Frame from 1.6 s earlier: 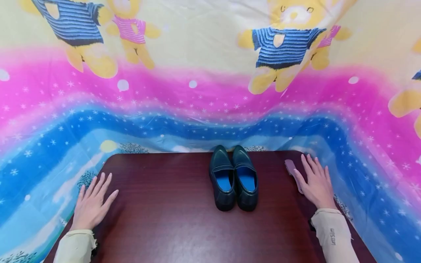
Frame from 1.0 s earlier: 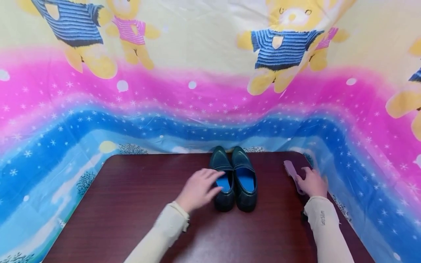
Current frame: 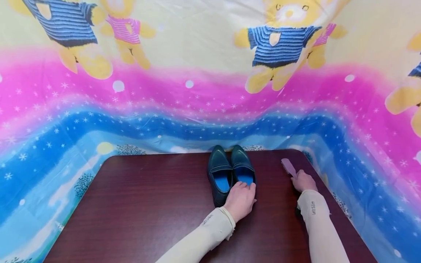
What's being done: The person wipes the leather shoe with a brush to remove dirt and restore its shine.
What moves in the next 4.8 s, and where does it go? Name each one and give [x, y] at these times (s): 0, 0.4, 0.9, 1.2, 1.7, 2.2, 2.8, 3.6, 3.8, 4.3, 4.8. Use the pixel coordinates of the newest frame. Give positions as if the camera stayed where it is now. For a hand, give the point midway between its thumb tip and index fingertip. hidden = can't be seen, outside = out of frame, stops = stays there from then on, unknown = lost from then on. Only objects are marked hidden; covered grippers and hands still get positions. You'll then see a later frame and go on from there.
pink shoe brush: [289, 169] [288, 169] [287, 165] [286, 163] [280, 160] [277, 157] [280, 154] [263, 165] [260, 170] [252, 180] [247, 188]
dark green leather loafer: [243, 174] [243, 173] [245, 174] [244, 175] [244, 173] [246, 174] [256, 178] [254, 178] [254, 180] [255, 176] [253, 175]
left hand: [256, 196] [256, 197] [252, 193] [241, 191] [240, 190] [241, 188] [247, 186] [245, 180] [246, 181] [246, 187] [241, 186]
right hand: [299, 179] [299, 179] [297, 175] [295, 174] [288, 171] [284, 169] [286, 166] [272, 179] [269, 183] [262, 193] [257, 198]

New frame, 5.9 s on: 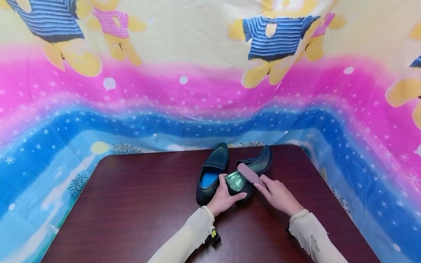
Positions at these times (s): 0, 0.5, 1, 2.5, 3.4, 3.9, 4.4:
pink shoe brush: [251, 175] [240, 182] [253, 172] [255, 172] [263, 165] [253, 170] [254, 171]
right hand: [260, 188] [250, 193] [264, 185] [265, 185] [273, 178] [265, 182] [266, 182]

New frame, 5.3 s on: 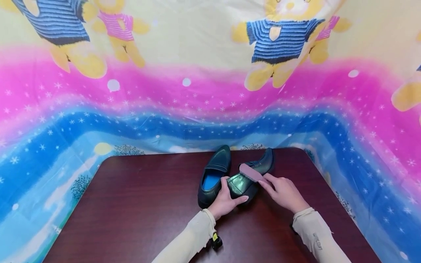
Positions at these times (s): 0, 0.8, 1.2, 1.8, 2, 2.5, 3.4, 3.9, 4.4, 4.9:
pink shoe brush: [253, 174] [266, 164] [265, 165] [256, 173] [257, 174] [271, 163] [267, 163] [264, 167] [270, 161] [270, 158]
right hand: [265, 185] [274, 174] [274, 174] [267, 182] [268, 183] [281, 171] [278, 171] [276, 174] [279, 168] [281, 164]

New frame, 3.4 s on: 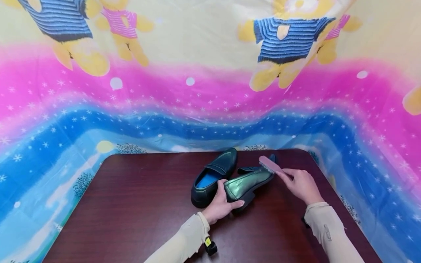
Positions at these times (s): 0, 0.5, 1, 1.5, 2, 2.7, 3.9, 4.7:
pink shoe brush: [271, 165] [268, 169] [274, 163] [274, 160] [271, 160] [274, 156] [276, 153] [273, 156]
right hand: [282, 173] [280, 176] [283, 170] [285, 166] [282, 165] [283, 160] [285, 157] [282, 160]

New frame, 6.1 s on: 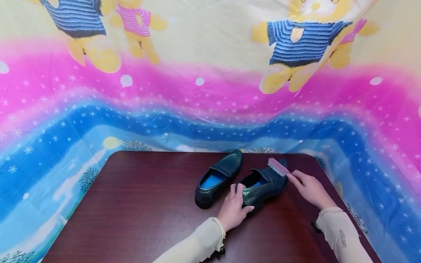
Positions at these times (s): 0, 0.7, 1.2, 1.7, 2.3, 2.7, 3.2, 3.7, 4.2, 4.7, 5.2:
pink shoe brush: [280, 168] [283, 180] [292, 170] [281, 177] [288, 168] [281, 171] [283, 166] [289, 164] [270, 169] [290, 163] [268, 168]
right hand: [292, 181] [296, 194] [302, 183] [294, 189] [298, 178] [292, 181] [293, 174] [297, 172] [282, 174] [298, 168] [280, 174]

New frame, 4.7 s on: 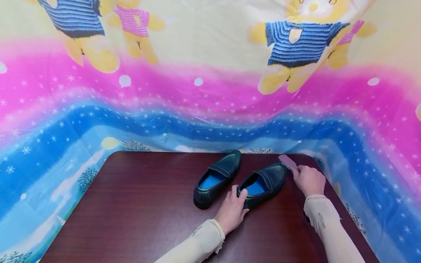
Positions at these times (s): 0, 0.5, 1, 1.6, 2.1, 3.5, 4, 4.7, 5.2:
pink shoe brush: [288, 163] [267, 168] [286, 162] [264, 167] [285, 161] [278, 160] [275, 163] stops
dark green leather loafer: [261, 186] [261, 186] [262, 186] [261, 186] [262, 187] [264, 184] [262, 193] [265, 196] [262, 192]
left hand: [250, 204] [250, 204] [250, 204] [250, 203] [250, 203] [252, 195] [253, 206] [249, 193] [249, 183]
right hand: [297, 169] [278, 174] [294, 168] [275, 172] [293, 170] [287, 169] [286, 176] [289, 180] [286, 180]

